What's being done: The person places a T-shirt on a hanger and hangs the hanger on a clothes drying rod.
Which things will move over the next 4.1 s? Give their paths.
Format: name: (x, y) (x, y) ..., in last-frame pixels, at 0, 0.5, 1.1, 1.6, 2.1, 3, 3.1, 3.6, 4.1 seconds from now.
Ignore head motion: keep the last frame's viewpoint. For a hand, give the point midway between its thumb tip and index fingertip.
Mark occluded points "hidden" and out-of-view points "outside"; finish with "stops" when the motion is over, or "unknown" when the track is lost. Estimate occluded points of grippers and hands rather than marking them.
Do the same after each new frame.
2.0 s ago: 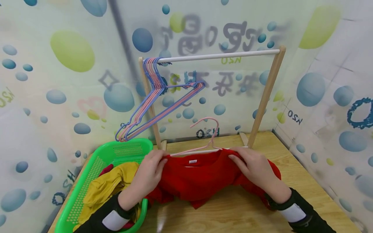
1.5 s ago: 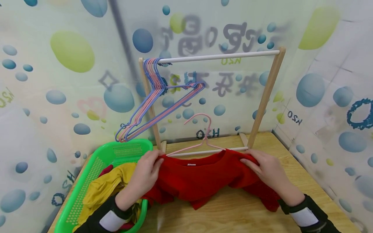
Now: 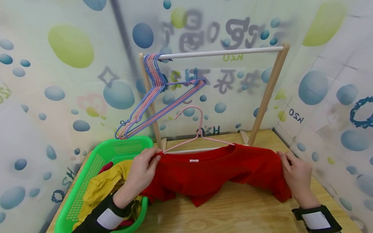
red T-shirt: (212, 173) (211, 173) (207, 175) (207, 176) (211, 174) (211, 176) (211, 176) (213, 171) (217, 160)
pink hanger: (199, 138) (200, 139) (207, 139) (207, 140) (200, 139) (206, 142) (206, 142) (218, 136) (235, 123)
left hand: (167, 155) (167, 156) (172, 155) (179, 157) (174, 156) (178, 156) (178, 157) (178, 162) (191, 185)
right hand: (287, 158) (281, 147) (255, 154) (255, 154) (269, 153) (256, 159) (254, 158) (267, 157) (283, 153)

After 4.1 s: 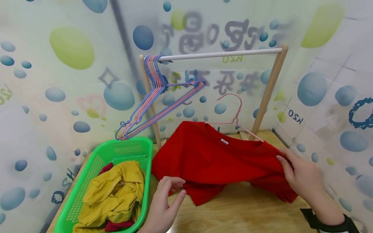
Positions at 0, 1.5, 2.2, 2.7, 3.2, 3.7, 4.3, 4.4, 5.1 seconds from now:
red T-shirt: (217, 161) (252, 133) (252, 136) (251, 138) (252, 137) (258, 138) stops
pink hanger: (235, 124) (277, 74) (266, 81) stops
left hand: (191, 186) (187, 179) (184, 180) (182, 181) (178, 180) (171, 179) (167, 179) stops
right hand: (283, 154) (303, 119) (295, 118) (295, 119) (289, 112) (210, 115) (159, 111) (155, 111) (151, 111)

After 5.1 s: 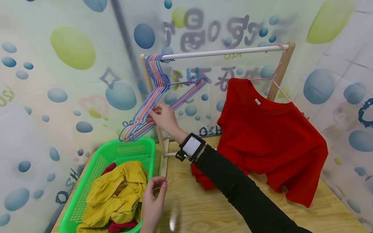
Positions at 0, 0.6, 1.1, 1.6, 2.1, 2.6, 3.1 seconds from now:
blue hanger: (169, 96) (174, 95) (182, 92) (196, 113) (207, 134) (211, 143) (216, 149)
right hand: (153, 111) (160, 102) (169, 99) (184, 123) (203, 146) (214, 155) (227, 162)

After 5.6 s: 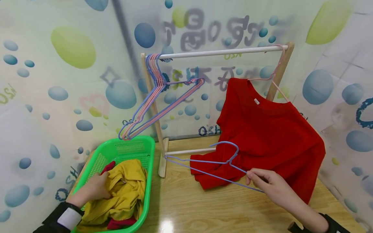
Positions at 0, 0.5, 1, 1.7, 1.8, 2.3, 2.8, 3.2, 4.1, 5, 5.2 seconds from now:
blue hanger: (224, 168) (225, 168) (226, 168) (233, 161) (235, 158) (243, 153) (253, 150) (251, 151) (250, 152) (251, 154) (251, 154)
yellow shirt: hidden (118, 192) (116, 192) (120, 183) (123, 179) (146, 161) (191, 164) (198, 181) (197, 186) (194, 186) (193, 186)
right hand: (252, 178) (252, 178) (252, 178) (258, 173) (260, 172) (267, 168) (274, 165) (273, 167) (271, 168) (274, 171) (274, 171)

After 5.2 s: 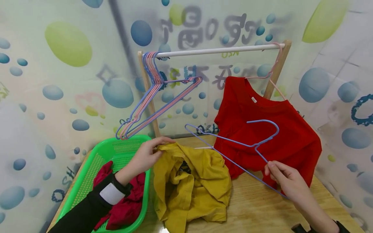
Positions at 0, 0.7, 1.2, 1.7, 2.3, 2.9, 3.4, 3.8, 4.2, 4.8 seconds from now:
blue hanger: (249, 153) (253, 154) (254, 157) (252, 162) (254, 164) (252, 164) (250, 165) (246, 164) (241, 165) (235, 164)
left hand: (174, 145) (173, 137) (169, 143) (173, 139) (169, 146) (173, 141) (175, 143) (175, 147) (179, 151) (185, 156)
right hand: (272, 169) (278, 169) (280, 173) (278, 178) (282, 181) (280, 180) (277, 180) (273, 179) (269, 179) (261, 175)

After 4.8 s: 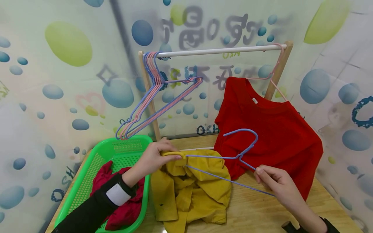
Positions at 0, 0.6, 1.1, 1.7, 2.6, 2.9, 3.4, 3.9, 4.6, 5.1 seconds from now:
blue hanger: (235, 165) (233, 164) (229, 166) (222, 167) (216, 167) (214, 166) (211, 165) (209, 165) (197, 142) (194, 137)
yellow shirt: (189, 188) (190, 188) (189, 189) (189, 189) (190, 189) (190, 189) (190, 188) (190, 188) (187, 179) (185, 178)
left hand: (186, 157) (188, 157) (190, 159) (193, 161) (198, 161) (200, 161) (202, 161) (205, 161) (193, 139) (190, 136)
right hand: (261, 176) (258, 175) (256, 176) (249, 176) (242, 174) (240, 174) (236, 174) (233, 173) (229, 175) (211, 177)

